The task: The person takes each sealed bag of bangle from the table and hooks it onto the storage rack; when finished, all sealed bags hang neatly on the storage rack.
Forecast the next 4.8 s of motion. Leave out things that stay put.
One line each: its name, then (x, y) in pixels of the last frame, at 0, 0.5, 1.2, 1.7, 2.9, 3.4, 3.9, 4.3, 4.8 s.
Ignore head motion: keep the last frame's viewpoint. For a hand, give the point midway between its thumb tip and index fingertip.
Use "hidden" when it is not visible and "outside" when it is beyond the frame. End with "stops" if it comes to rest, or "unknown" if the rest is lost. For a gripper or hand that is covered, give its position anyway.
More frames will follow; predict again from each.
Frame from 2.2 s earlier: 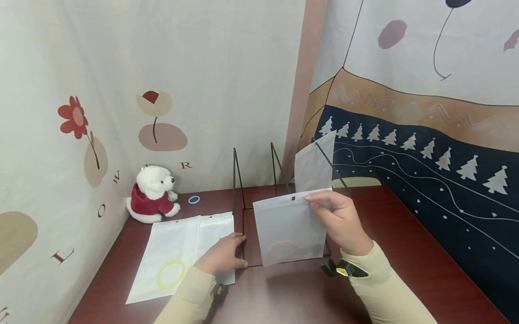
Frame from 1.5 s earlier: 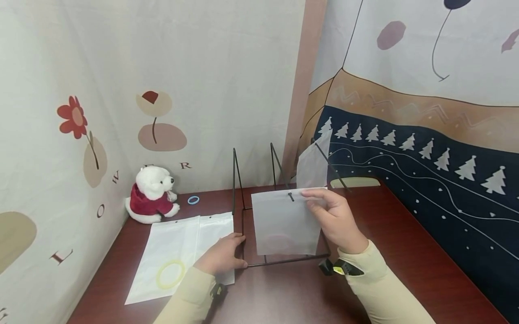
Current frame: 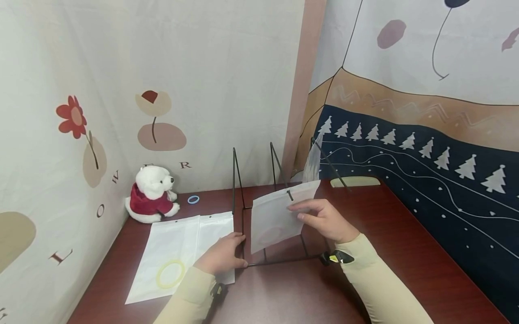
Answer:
sealed bag with pink bangle: (280, 217) (279, 219) (281, 216) (282, 210) (281, 206) (279, 207) (279, 208) (276, 206) (275, 204)

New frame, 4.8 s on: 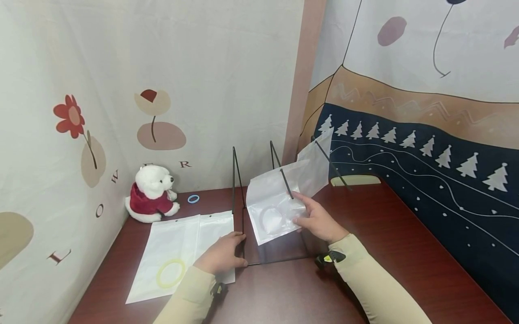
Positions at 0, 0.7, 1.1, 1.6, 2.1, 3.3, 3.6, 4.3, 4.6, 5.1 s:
sealed bag with pink bangle: (275, 203) (274, 198) (275, 194) (271, 202) (269, 205) (269, 201) (270, 201) (273, 195) (272, 185) (273, 181)
right hand: (284, 207) (285, 201) (285, 201) (279, 207) (279, 208) (275, 212) (276, 217) (278, 210) stops

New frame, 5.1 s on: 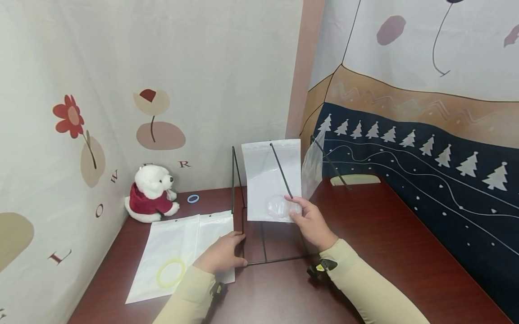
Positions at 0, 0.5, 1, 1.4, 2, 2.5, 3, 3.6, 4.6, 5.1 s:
sealed bag with yellow bangle: (166, 257) (166, 257) (166, 257) (166, 257) (166, 257) (170, 255) (170, 255) (167, 255) (162, 249) (161, 248)
left hand: (238, 251) (238, 249) (225, 234) (179, 222) (143, 232) (145, 238) (144, 244) (136, 241) (134, 225) (135, 220)
right hand: (280, 206) (282, 206) (283, 212) (297, 223) (314, 225) stops

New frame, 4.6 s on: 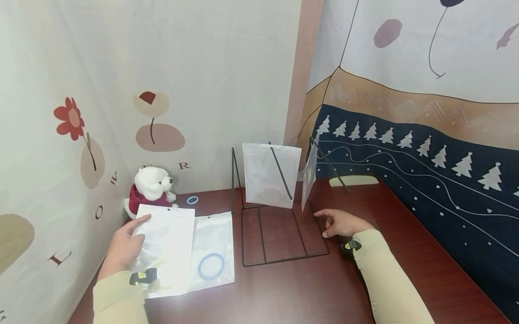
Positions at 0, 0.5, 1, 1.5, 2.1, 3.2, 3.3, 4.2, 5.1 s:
sealed bag with yellow bangle: (162, 250) (161, 248) (160, 252) (160, 251) (163, 248) (174, 239) (175, 239) (195, 243) (204, 244)
left hand: (133, 226) (135, 222) (132, 223) (132, 220) (134, 214) (148, 213) (150, 213) (170, 217) (179, 219)

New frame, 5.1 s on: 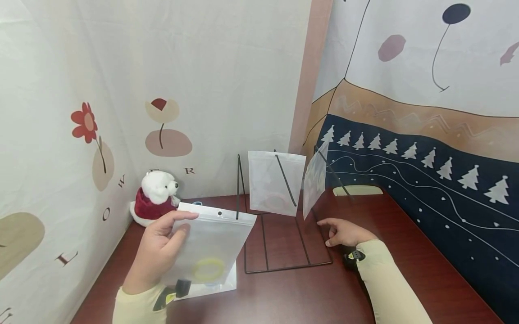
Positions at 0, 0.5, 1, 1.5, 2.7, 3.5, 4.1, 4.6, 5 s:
sealed bag with yellow bangle: (208, 247) (215, 246) (220, 248) (225, 253) (233, 239) (247, 235) (248, 235) (246, 230) (246, 227)
left hand: (184, 222) (190, 223) (195, 225) (199, 231) (204, 222) (223, 239) (230, 248) (229, 242) (231, 242)

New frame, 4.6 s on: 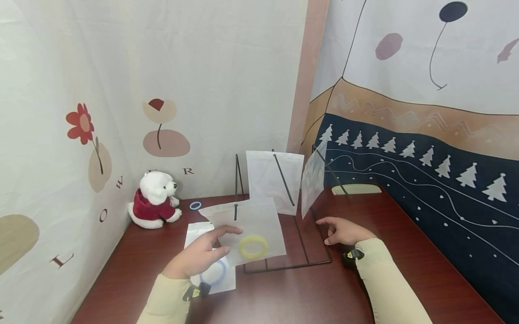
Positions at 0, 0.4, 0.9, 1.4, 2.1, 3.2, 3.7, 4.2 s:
sealed bag with yellow bangle: (245, 230) (245, 227) (245, 228) (243, 224) (240, 218) (235, 204) (234, 198) (231, 190)
left hand: (228, 242) (230, 242) (230, 244) (227, 239) (222, 229) (211, 216) (210, 215) (205, 214)

